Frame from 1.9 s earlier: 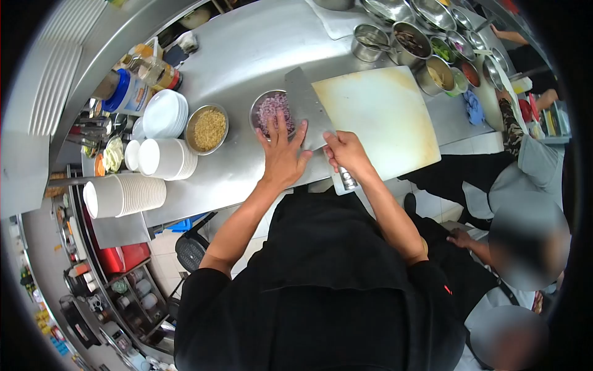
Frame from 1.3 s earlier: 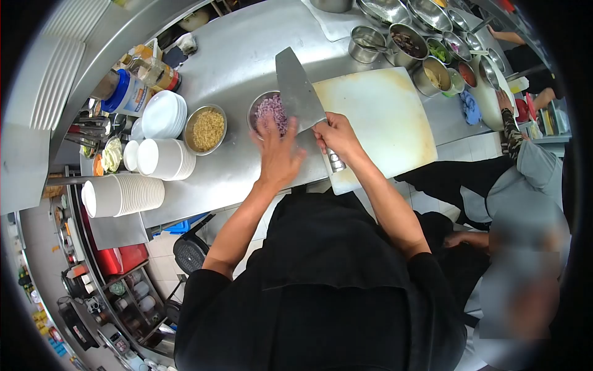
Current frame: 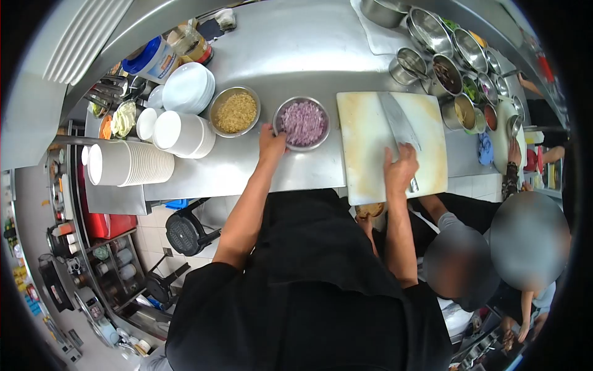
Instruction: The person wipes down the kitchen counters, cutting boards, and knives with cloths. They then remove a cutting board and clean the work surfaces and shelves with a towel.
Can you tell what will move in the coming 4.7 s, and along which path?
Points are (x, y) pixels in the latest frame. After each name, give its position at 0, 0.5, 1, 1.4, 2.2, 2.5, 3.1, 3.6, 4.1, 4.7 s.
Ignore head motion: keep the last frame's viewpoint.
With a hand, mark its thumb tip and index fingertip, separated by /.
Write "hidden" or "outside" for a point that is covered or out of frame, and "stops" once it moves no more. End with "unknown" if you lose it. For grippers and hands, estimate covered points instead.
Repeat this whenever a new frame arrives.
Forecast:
steel bowl of chopped red onion: (302, 123) (224, 103) (233, 108) (281, 133) outside hidden hidden hidden hidden hidden
steel bowl of minced garlic: (235, 111) (235, 111) (239, 135) (286, 173) outside outside stops
blue cloth: (485, 148) (485, 148) (485, 148) (485, 148) (485, 148) (485, 148) (485, 148) (485, 148) (484, 142) (453, 152)
left hand: (285, 131)/(275, 123) (210, 115)/(205, 112) (215, 125)/(220, 122) (216, 176)/(219, 170) (225, 183)/(231, 173) (219, 182)/(223, 173) (261, 176)/(261, 164) (243, 215)/(244, 215) (222, 234)/(221, 237) (247, 214)/(246, 215)
right hand: (391, 147)/(401, 143) (244, 83)/(247, 87) (259, 102)/(258, 104) (318, 132)/(322, 140) unknown

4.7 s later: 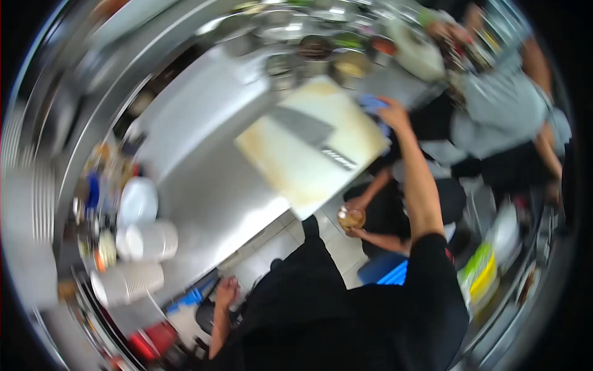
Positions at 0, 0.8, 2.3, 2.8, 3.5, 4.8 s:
blue cloth: (373, 105) (228, 297) (264, 306) (271, 320) (161, 255) (183, 206)
short stack of white paper bowls: (150, 241) (150, 241) (150, 241) (150, 241) (150, 241) (154, 261)
left hand: (235, 277)/(236, 277) (215, 292)/(227, 286) (229, 351)/(242, 342) (223, 332)/(211, 324) (144, 289)/(127, 292) (145, 267)/(133, 245)
right hand: (380, 108)/(379, 97) (214, 317)/(216, 312) (251, 317)/(258, 311) (252, 324)/(260, 316) (161, 273)/(153, 266) (172, 228)/(168, 218)

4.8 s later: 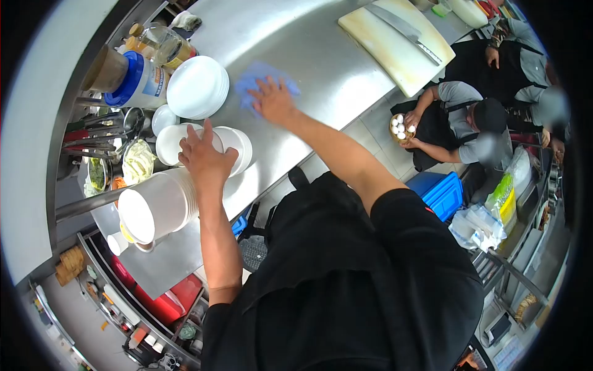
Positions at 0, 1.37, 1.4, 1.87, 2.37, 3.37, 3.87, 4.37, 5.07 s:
blue cloth: (263, 85) (353, 55) (362, 64) (353, 121) (263, 78) (383, 133) (288, 81) (307, 123) (337, 126)
short stack of white paper bowls: (228, 151) (227, 146) (230, 146) (216, 148) stops
left hand: (228, 151)/(209, 119) (232, 152)/(226, 115) (234, 150)/(225, 114) (298, 119)/(311, 122) (266, 59)/(253, 65) (373, 127)/(383, 116) (294, 86)/(285, 77) (310, 121)/(305, 114) (342, 137)/(343, 121)
right hand: (257, 105)/(251, 93) (337, 56)/(349, 48) (346, 63)/(359, 55) (353, 133)/(357, 117) (371, 114)/(374, 99) (387, 179)/(390, 175) (395, 210)/(397, 206) (397, 221)/(395, 220) (385, 215)/(382, 219)

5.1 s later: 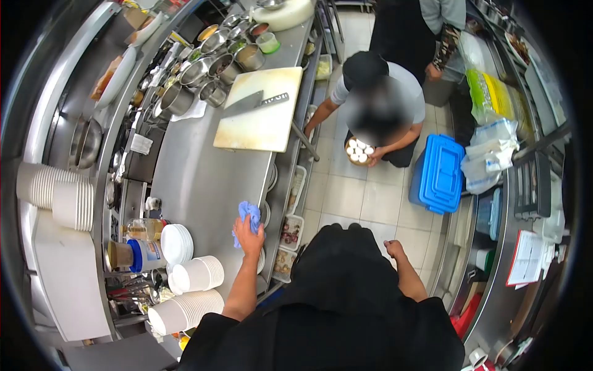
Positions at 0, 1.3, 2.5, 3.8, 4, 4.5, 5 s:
blue cloth: (247, 220) (238, 114) (209, 172) (198, 138) (222, 127) (237, 139) (265, 145)
small steel cup with utensils: (212, 94) (211, 94) (196, 101) stops
left hand: (259, 223)/(247, 214) (206, 97)/(208, 99) (181, 107)/(182, 114) (194, 132)/(201, 129) (229, 131)/(225, 129) (231, 137)/(229, 137) (262, 143)/(260, 141)
right hand: (384, 239)/(387, 243) (237, 107)/(237, 112) (206, 181)/(206, 177) (254, 122)/(251, 111) (262, 107)/(258, 99) (267, 102)/(259, 100) (266, 102)/(260, 100)

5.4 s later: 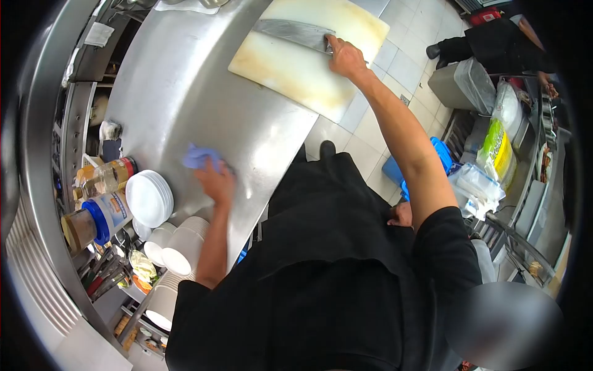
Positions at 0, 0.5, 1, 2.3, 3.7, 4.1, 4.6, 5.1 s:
steel cleaver: (301, 34) (317, 35) (430, 64) (432, 76) (454, 98) (457, 66) (467, 46) (490, 70)
blue cloth: (202, 159) (344, 147) (346, 44) (387, 31) outside outside (459, 23) (472, 41)
left hand: (223, 157)/(211, 149) (337, 135)/(329, 126) (351, 55)/(344, 47) (381, 19)/(374, 11) outside outside (461, 26)/(457, 18) (477, 41)/(471, 37)
right hand: (337, 51)/(330, 36) (359, 60)/(348, 40) (448, 100)/(447, 83) (441, 101)/(440, 91) (456, 118)/(456, 113) (466, 86)/(463, 81) (479, 52)/(480, 56) (496, 76)/(498, 79)

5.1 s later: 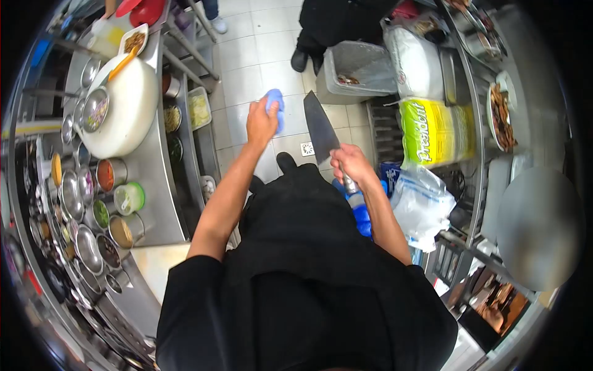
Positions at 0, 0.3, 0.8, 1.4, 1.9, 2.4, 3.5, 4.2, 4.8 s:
steel cleaver: (323, 134) (327, 117) (243, 122) (248, 226) (309, 259) (334, 271) (325, 288) (336, 265) (336, 304)
blue cloth: (274, 109) (287, 130) (221, 128) (243, 168) (280, 241) (315, 276) (311, 247) (341, 268) (302, 241)
left hand: (279, 104)/(271, 98) (291, 125)/(286, 116) (212, 117)/(227, 104) (243, 164)/(243, 154) (284, 231)/(300, 234) (315, 271)/(323, 264) (296, 235)/(320, 236) (344, 271)/(347, 256) (302, 242)/(310, 226)
right hand: (331, 151)/(335, 158) (336, 142)/(336, 148) (268, 140)/(267, 145) (256, 241)/(258, 241) (311, 272)/(308, 274) (326, 288)/(329, 284) (327, 305)/(332, 293) (341, 288)/(343, 285) (333, 308)/(339, 300)

